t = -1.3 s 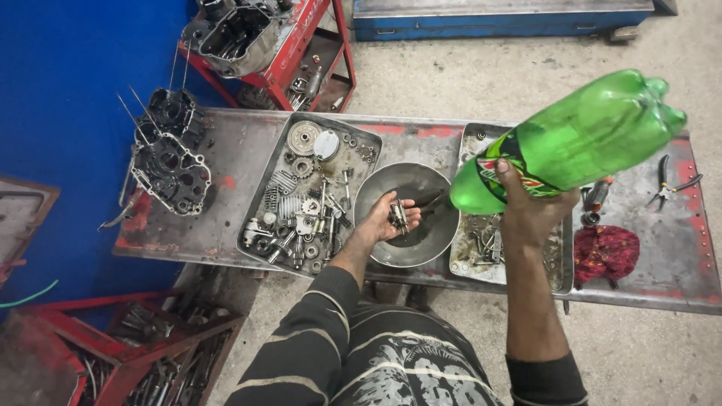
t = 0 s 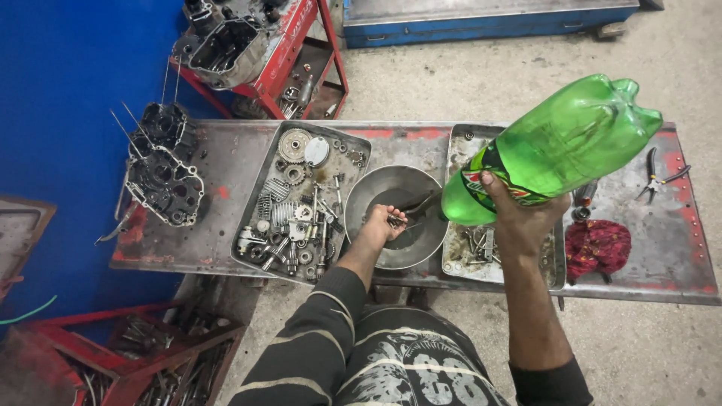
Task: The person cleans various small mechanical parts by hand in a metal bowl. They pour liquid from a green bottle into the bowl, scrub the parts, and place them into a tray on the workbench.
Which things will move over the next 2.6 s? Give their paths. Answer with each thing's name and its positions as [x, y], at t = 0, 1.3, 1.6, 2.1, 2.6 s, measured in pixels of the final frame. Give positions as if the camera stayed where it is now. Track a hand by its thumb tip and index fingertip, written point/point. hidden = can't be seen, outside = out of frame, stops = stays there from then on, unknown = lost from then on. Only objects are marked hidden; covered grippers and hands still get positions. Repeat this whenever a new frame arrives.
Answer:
green plastic bottle: [551, 149] [437, 147] [446, 134] [451, 138] [451, 138]
left hand: [386, 208]/[391, 207] [413, 180]/[407, 196] [431, 166]/[421, 183] [482, 86]/[474, 109] [407, 197]/[407, 210]
right hand: [486, 184]/[541, 160] [446, 136]/[432, 141] [449, 136]/[431, 142] [478, 158]/[454, 168] [432, 211]/[430, 213]

